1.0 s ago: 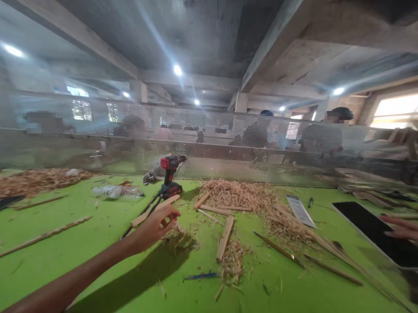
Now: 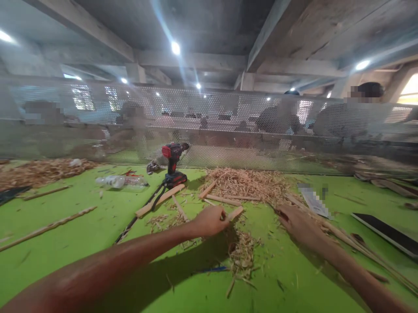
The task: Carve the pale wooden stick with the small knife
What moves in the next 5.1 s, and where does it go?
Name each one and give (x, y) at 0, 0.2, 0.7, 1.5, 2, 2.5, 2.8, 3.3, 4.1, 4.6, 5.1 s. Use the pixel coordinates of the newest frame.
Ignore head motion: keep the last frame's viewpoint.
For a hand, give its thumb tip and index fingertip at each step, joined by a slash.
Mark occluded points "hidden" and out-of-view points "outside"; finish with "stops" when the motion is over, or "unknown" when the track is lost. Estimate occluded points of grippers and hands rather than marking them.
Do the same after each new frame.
pale flat wooden stick: (227, 219) (219, 210) (212, 208) (209, 211) (208, 212) (209, 206) (215, 204) (215, 211) (216, 213) stops
small carving knife: (281, 214) (262, 195) (226, 206) (226, 206) (228, 204) (247, 195) (248, 196) (226, 210) (232, 205) (233, 203) (235, 204)
left hand: (227, 222)/(221, 224) (216, 209)/(215, 215) (212, 212)/(212, 215) (214, 212)/(208, 220) (213, 211)/(208, 218) (212, 209)/(211, 214) (215, 208)/(216, 214) (219, 207)/(217, 219) (221, 212)/(216, 222) (222, 212)/(218, 221) (223, 211)/(220, 220)
right hand: (278, 212)/(273, 215) (257, 195)/(251, 193) (227, 209)/(217, 205) (230, 209)/(223, 203) (231, 207)/(223, 201) (243, 193)/(238, 188) (242, 195)/(235, 192) (228, 211)/(221, 209) (234, 205)/(229, 203) (235, 205)/(232, 201) (237, 204)/(234, 200)

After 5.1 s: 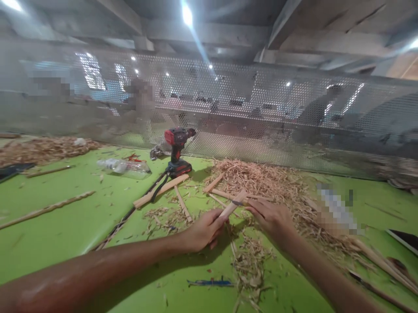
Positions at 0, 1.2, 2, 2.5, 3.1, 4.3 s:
small carving knife: (246, 206) (250, 204) (242, 204) (242, 203) (282, 191) (280, 192)
right hand: (247, 206)/(244, 200) (252, 203)/(243, 197) (246, 206)/(238, 199) (246, 205)/(241, 198) (274, 190)/(267, 184) (272, 189)/(268, 184)

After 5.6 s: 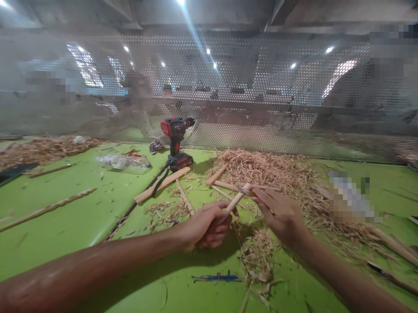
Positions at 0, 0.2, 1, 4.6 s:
pale flat wooden stick: (229, 210) (227, 211) (228, 212) (222, 220)
small carving knife: (255, 194) (256, 192) (264, 189) (282, 189)
left hand: (230, 214)/(227, 215) (229, 212)/(230, 216) (230, 220)/(230, 223) (227, 216)/(231, 222)
right hand: (256, 199)/(245, 187) (259, 196)/(248, 186) (268, 189)/(260, 181) (270, 184)/(264, 190)

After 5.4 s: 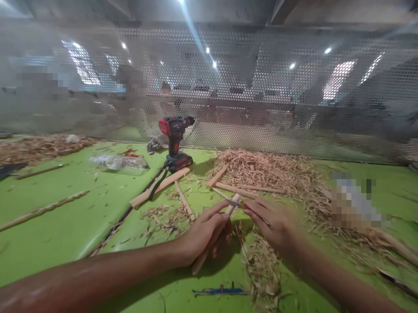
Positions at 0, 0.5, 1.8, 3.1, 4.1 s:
small carving knife: (242, 207) (243, 205) (248, 205) (249, 201) (255, 194)
left hand: (229, 214)/(238, 210) (230, 216)/(240, 212) (232, 215)/(239, 209) (235, 211)/(230, 216) (232, 213)/(236, 199)
right hand: (249, 210)/(242, 202) (250, 209)/(242, 202) (249, 207)/(242, 201) (248, 204)/(242, 201) (253, 198)/(246, 192)

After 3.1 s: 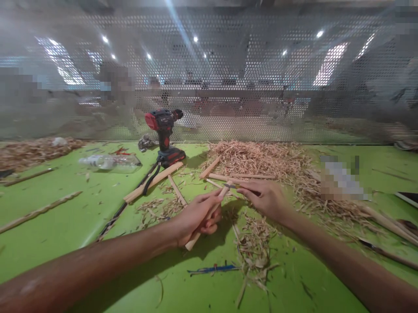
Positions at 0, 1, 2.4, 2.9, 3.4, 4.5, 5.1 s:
pale flat wooden stick: (212, 211) (212, 210) (210, 212) (210, 211) (212, 211) (220, 222) (213, 213)
small carving knife: (240, 188) (245, 180) (241, 187) (243, 181) (239, 191) (269, 174) (240, 188)
left hand: (225, 197)/(222, 203) (222, 199)/(228, 186) (224, 199)/(229, 192) (225, 201)/(231, 195) (225, 198)/(225, 201) (227, 211)/(237, 198) (225, 201)/(231, 189)
right hand: (239, 190)/(234, 188) (242, 184)/(236, 178) (241, 189)/(235, 183) (250, 181)/(244, 179) (239, 192)/(232, 185) (256, 174)/(252, 171) (239, 191)/(232, 184)

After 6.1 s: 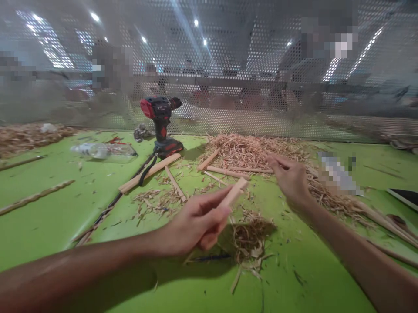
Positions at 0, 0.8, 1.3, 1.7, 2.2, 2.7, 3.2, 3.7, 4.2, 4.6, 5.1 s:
pale flat wooden stick: (219, 213) (213, 204) (213, 203) (213, 203) (211, 203) (213, 205) (212, 204) (211, 203) (211, 203) (211, 203) (217, 212)
small carving knife: (276, 162) (236, 182) (238, 180) (237, 180) (243, 177) (248, 174) (239, 180) (239, 179) (240, 180) (241, 179) (281, 160)
left hand: (228, 205)/(234, 185) (225, 193)/(231, 186) (226, 194)/(231, 181) (225, 192)/(229, 179) (225, 199)/(232, 185) (225, 194)/(230, 179) (225, 193)/(230, 180) (224, 192)/(229, 179) (225, 191)/(230, 180) (225, 192)/(230, 181) (228, 205)/(234, 186)
right hand: (263, 160)/(260, 159) (237, 184)/(228, 178) (238, 185)/(231, 179) (237, 184)/(230, 177) (247, 175)/(241, 171) (245, 178)/(238, 172) (240, 183)/(234, 176) (240, 183)/(233, 176) (239, 182)/(234, 177) (240, 181)/(236, 176) (266, 161)/(263, 159)

